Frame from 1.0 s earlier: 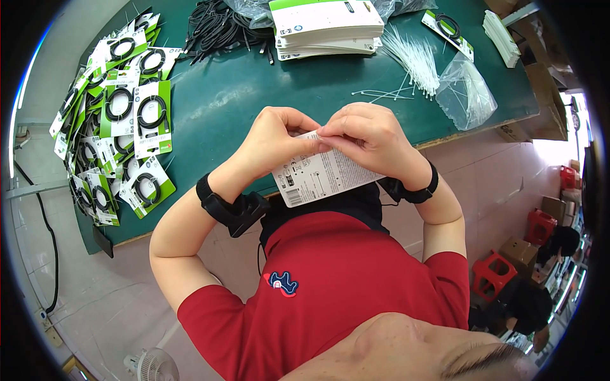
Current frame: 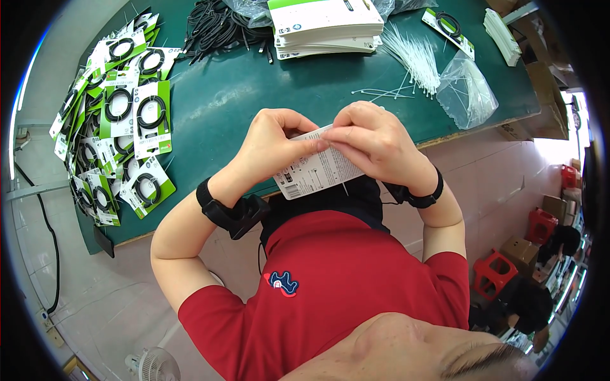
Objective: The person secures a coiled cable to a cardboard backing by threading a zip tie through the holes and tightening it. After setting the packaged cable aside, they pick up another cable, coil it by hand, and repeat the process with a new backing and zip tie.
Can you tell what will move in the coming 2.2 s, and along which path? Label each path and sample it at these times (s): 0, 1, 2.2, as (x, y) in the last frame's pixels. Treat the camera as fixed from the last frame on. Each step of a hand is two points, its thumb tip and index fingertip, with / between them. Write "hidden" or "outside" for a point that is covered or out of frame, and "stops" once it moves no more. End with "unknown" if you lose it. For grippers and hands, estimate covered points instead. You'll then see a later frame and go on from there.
green and white cardboard backing: (319, 166) (326, 176) (330, 183)
coiled black cable: hidden (312, 157) (321, 167)
white zip tie: (343, 184) (322, 163) hidden
left hand: (326, 147)/(315, 138) (314, 192)/(322, 184) (314, 199)/(324, 192)
right hand: (340, 143)/(331, 134) (343, 161)/(339, 157) (337, 169)/(340, 167)

